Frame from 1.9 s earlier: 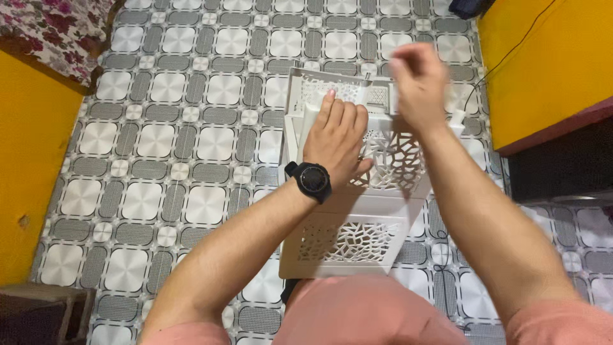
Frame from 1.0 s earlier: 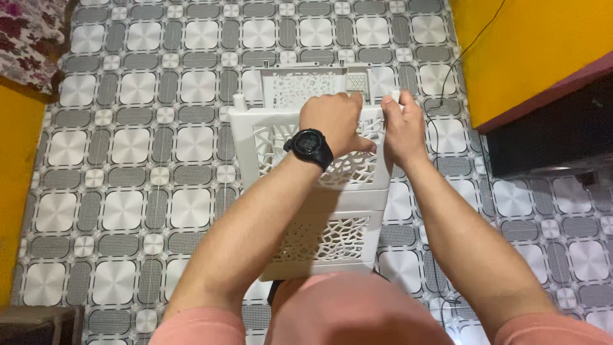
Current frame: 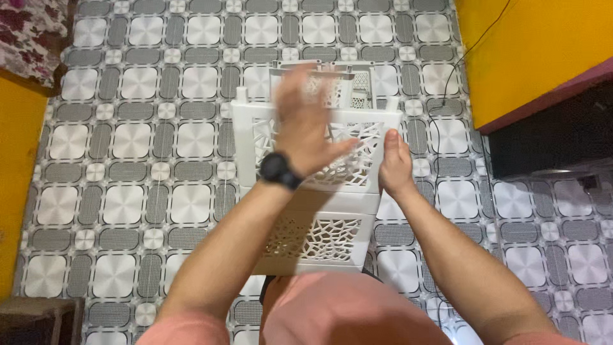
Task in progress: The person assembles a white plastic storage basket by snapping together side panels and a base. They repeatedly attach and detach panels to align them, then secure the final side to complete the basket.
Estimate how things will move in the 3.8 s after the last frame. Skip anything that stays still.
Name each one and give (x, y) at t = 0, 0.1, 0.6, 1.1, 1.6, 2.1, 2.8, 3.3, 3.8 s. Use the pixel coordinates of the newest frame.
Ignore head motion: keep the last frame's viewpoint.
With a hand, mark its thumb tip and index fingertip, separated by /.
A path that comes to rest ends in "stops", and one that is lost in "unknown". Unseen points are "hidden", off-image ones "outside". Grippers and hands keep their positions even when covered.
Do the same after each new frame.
white plastic lattice storage basket: (316, 178) (318, 176) (319, 174) (295, 166) (295, 162) (302, 166) (309, 165) stops
left hand: (354, 141)/(317, 76) (285, 128)/(215, 103) (278, 176)/(273, 164) (269, 169)/(264, 160) (265, 177)/(259, 156) (277, 179)/(272, 152) (282, 174)/(275, 162) (271, 148)/(258, 134) (266, 139)/(254, 137)
right hand: (393, 133)/(371, 131) (398, 133)/(376, 131) (399, 117)/(382, 125) (279, 113)/(301, 77) (277, 121)/(296, 87) (244, 145)/(255, 134) (247, 98)/(248, 85) (279, 98)/(301, 91) (385, 56)/(369, 71)

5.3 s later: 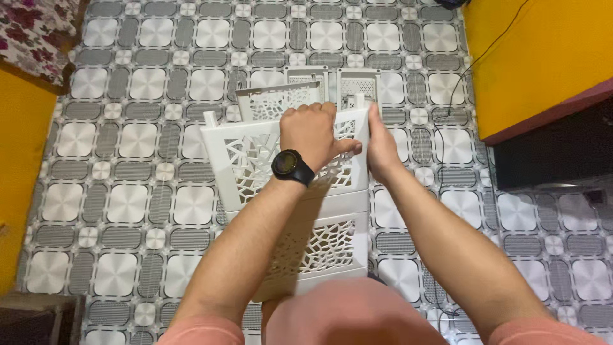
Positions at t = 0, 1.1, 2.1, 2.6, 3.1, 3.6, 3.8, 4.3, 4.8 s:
white plastic lattice storage basket: (302, 190) (291, 189) (297, 180) (293, 184) (291, 186) (300, 181) (300, 180) (306, 175) (295, 180)
left hand: (357, 151)/(326, 123) (338, 136)/(303, 113) (357, 110)/(332, 110) (357, 107)/(330, 100) (359, 103)/(330, 101) (262, 140)/(197, 115) (256, 176)/(251, 173) (274, 174)/(269, 167) (232, 96)/(236, 118)
right hand: (375, 113)/(351, 125) (333, 189)/(339, 163) (347, 174)/(344, 161) (339, 156)/(338, 155) (347, 136)/(349, 122) (357, 137)/(358, 129) (358, 133)/(361, 131) (251, 124)/(275, 102) (253, 150)/(267, 113)

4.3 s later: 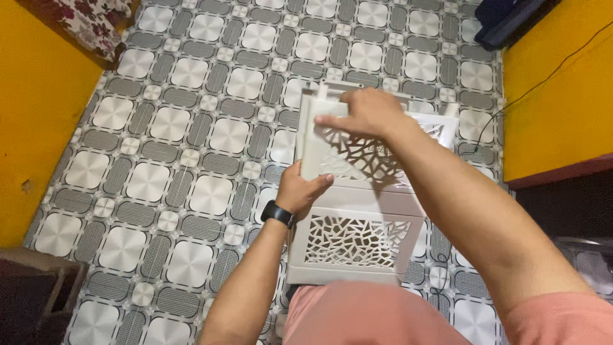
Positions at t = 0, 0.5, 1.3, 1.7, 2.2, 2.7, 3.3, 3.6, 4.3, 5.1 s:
white plastic lattice storage basket: (362, 186) (351, 188) (355, 190) (356, 190) (357, 185) (361, 183) (362, 184) (366, 186) (357, 185) (347, 179)
left hand: (330, 179)/(323, 171) (306, 96)/(301, 119) (313, 109)/(303, 121) (317, 116)/(307, 123) (331, 180)/(316, 165) (332, 178)/(316, 164) (314, 160)/(314, 166) (283, 166)/(313, 156) (328, 192)/(320, 171) (328, 171)/(319, 167)
right hand: (322, 127)/(344, 110) (318, 151)/(335, 119) (320, 156)/(337, 121) (320, 151)/(330, 116) (329, 146)/(342, 112) (324, 95)/(340, 102) (347, 85)/(355, 83) (345, 84)/(349, 87) (346, 63)/(357, 69) (304, 162)/(309, 158)

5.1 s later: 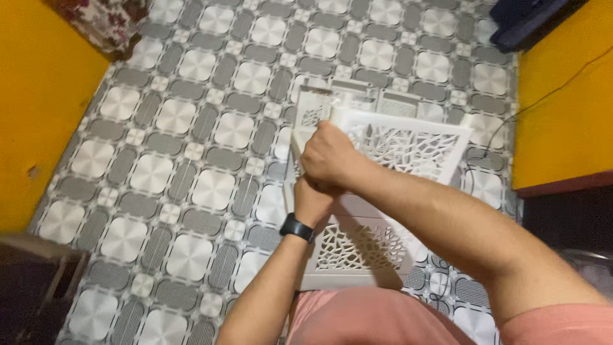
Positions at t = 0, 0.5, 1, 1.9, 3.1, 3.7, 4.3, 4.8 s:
white plastic lattice storage basket: (364, 190) (372, 193) (375, 189) (366, 197) (362, 203) (355, 206) (360, 203) (361, 200)
left hand: (345, 182)/(335, 177) (353, 192)/(340, 187) (347, 188)/(337, 184) (325, 188)/(318, 183) (425, 126)/(391, 112) (457, 140)/(411, 116) (416, 137)/(376, 123) (421, 141)/(385, 128)
right hand: (320, 172)/(325, 167) (389, 49)/(369, 78) (460, 25)/(429, 46) (462, 163)/(440, 161) (403, 213)/(396, 202) (413, 168)/(406, 173) (436, 124)/(423, 130) (448, 108)/(436, 116)

